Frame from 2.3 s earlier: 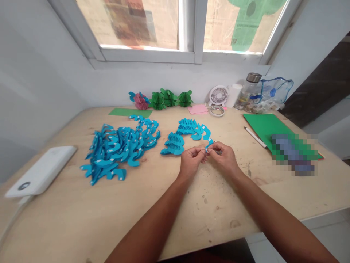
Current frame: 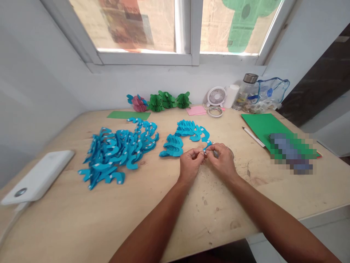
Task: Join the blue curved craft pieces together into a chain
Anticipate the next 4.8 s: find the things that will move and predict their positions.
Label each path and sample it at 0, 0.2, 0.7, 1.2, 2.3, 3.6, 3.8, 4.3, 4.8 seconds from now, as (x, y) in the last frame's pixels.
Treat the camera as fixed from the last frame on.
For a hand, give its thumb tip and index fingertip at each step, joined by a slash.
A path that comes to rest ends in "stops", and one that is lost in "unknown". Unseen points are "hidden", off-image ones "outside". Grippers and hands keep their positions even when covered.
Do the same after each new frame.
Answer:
blue curved paper piece: (207, 148) (206, 147) (207, 148) (207, 147) (206, 148) (200, 148) (199, 150) (206, 156) (205, 159)
left hand: (205, 153)/(206, 155) (204, 152)/(205, 155) (205, 152)/(205, 154) (207, 151)/(204, 156) (207, 156)/(204, 149) (201, 149)/(197, 142) (201, 149)/(197, 142) (210, 155)/(207, 151) (203, 150)/(203, 150)

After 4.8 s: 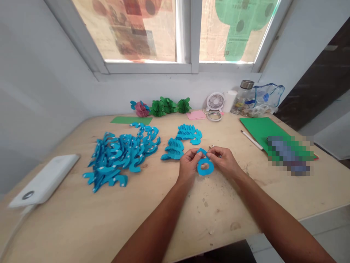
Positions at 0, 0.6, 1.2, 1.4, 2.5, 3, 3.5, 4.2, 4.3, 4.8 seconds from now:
right hand: (207, 155)/(208, 159) (218, 146)/(215, 150) (219, 147)/(216, 148) (219, 147)/(216, 146) (217, 145)/(216, 147) (216, 145)/(215, 147) (218, 143)/(217, 145) (212, 142)/(211, 143) (211, 143)/(211, 145) (207, 149)/(206, 151)

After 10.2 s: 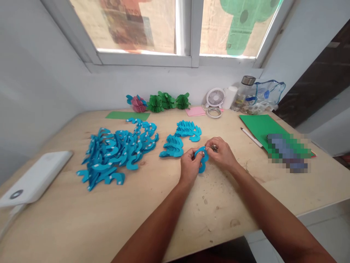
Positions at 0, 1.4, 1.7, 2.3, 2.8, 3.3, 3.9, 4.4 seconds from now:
blue curved paper piece: (202, 158) (202, 157) (202, 157) (202, 157) (202, 157) (201, 156) (196, 153) (201, 152)
left hand: (203, 152)/(203, 154) (203, 151)/(202, 154) (203, 151)/(202, 154) (203, 151)/(202, 154) (202, 152)/(202, 154) (200, 150)/(201, 152) (196, 148)/(196, 148) (203, 151)/(203, 152)
right hand: (206, 148)/(207, 151) (217, 144)/(214, 145) (217, 145)/(213, 144) (216, 146)/(213, 145) (213, 145)/(213, 146) (211, 141)/(212, 144) (200, 154)/(200, 155) (205, 147)/(206, 148)

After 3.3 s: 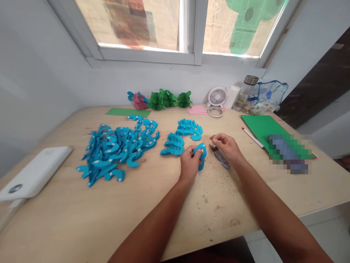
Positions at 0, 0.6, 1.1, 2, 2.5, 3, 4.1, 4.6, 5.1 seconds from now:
blue curved paper piece: (202, 155) (197, 152) (202, 151) (200, 149) (198, 148) (197, 148) (197, 148) (198, 148) (202, 146)
right hand: (212, 140)/(213, 143) (201, 153)/(201, 154) (206, 146)/(207, 148) (204, 145)/(205, 147) (204, 144)/(205, 147) (203, 146)/(205, 148) (204, 149)/(204, 150) (204, 148)/(204, 150) (206, 145)/(207, 148)

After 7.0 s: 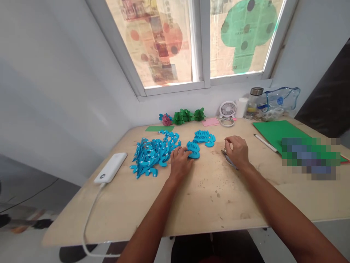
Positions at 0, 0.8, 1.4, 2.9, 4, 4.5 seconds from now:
blue curved paper piece: (192, 153) (208, 150) (205, 157) (206, 160) (226, 165) (228, 166)
left hand: (192, 160)/(193, 155) (206, 158)/(208, 154) (205, 148)/(204, 151) (209, 152)/(207, 154) (227, 169)/(230, 170) (227, 169)/(231, 170)
right hand: (227, 143)/(225, 143) (213, 150)/(213, 154) (209, 159)/(212, 164) (230, 151)/(227, 151) stops

